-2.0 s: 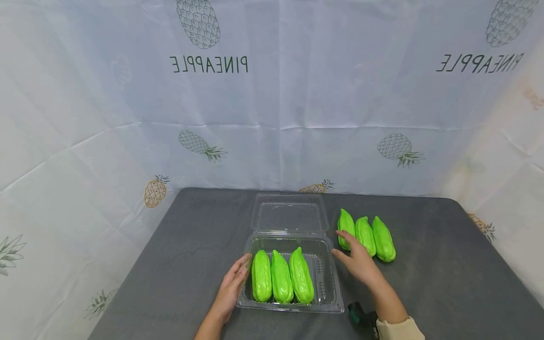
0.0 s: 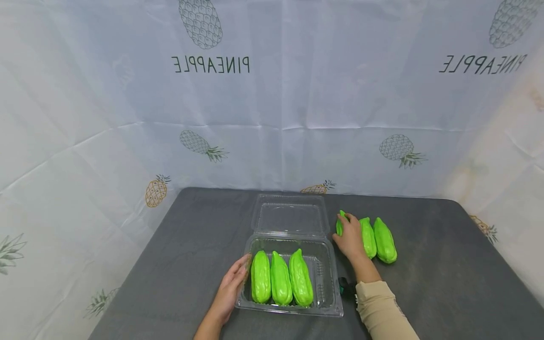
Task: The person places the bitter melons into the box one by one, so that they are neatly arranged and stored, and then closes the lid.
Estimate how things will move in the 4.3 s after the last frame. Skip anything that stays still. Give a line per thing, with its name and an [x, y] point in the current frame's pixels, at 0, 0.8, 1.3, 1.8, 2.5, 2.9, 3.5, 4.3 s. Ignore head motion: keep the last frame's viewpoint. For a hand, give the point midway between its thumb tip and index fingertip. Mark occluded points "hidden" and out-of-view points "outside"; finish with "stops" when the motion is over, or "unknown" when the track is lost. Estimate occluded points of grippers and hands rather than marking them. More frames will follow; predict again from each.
green bitter melon: [344, 230] [339, 232] [339, 232] [339, 232] [340, 233] [342, 241] [338, 251] [329, 264]
right hand: [339, 226] [333, 230] [332, 229] [334, 228] [337, 225] [340, 231] [335, 241] [324, 255]

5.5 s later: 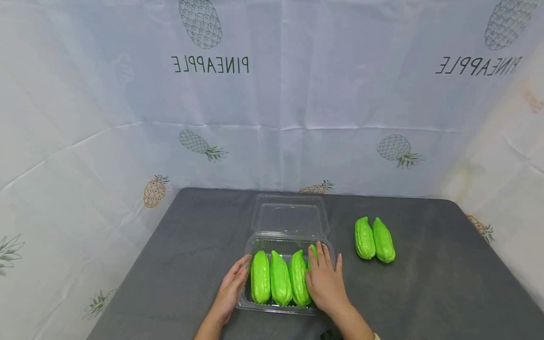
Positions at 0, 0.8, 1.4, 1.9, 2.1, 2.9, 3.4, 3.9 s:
right hand: [307, 262] [297, 266] [316, 249] [334, 237] [337, 235] [351, 225] [354, 224] [349, 229]

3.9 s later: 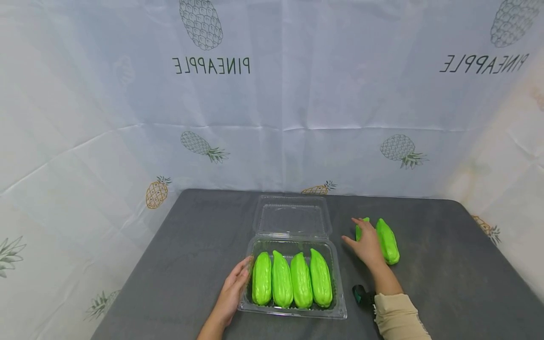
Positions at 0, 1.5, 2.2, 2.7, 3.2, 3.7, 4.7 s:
green bitter melon: [364, 236] [352, 245] [356, 247] [362, 248] [362, 251] [352, 252] [315, 260]
right hand: [352, 230] [345, 240] [351, 237] [359, 235] [362, 236] [350, 238] [311, 244]

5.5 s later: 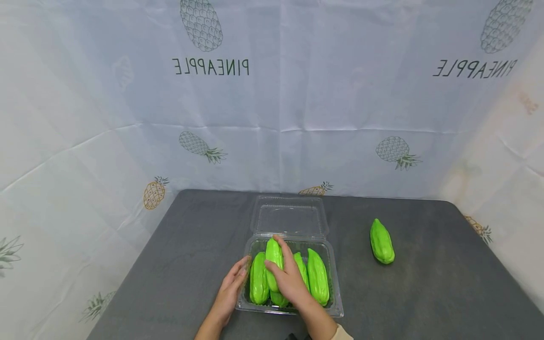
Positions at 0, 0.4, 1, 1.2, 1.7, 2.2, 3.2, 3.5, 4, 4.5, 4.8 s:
right hand: [268, 249] [262, 253] [263, 255] [264, 254] [267, 252] [285, 250] [328, 247] [344, 242] [359, 233] [375, 227] [378, 225]

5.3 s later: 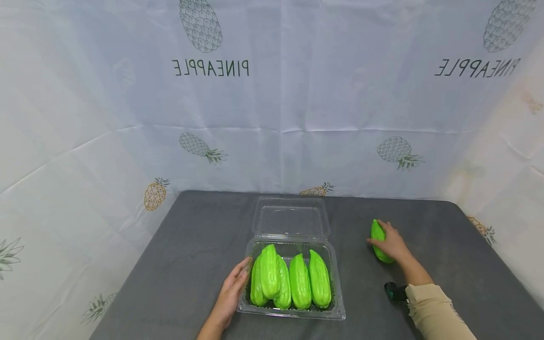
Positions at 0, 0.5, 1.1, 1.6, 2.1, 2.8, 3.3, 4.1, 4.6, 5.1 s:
green bitter melon: [381, 242] [377, 241] [378, 241] [382, 242] [380, 243] [369, 250] [356, 254] [324, 257] [310, 263] [308, 268]
right hand: [377, 233] [372, 233] [373, 233] [379, 233] [378, 231] [369, 236] [357, 239] [322, 241] [306, 247] [304, 253]

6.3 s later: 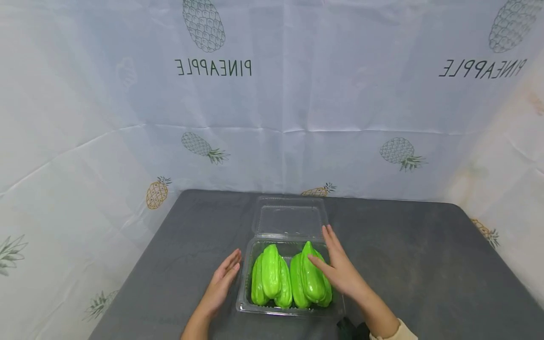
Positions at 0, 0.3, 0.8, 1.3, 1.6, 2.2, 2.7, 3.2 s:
clear plastic box with hinged lid: [291, 274] [291, 274] [291, 274] [291, 274] [292, 270] [295, 253] [290, 263] [290, 264]
left hand: [238, 259] [227, 232] [234, 216] [250, 219] [253, 218] [253, 204] [235, 227] [246, 270]
right hand: [317, 241] [335, 217] [332, 212] [322, 218] [322, 219] [333, 208] [344, 250] [338, 265]

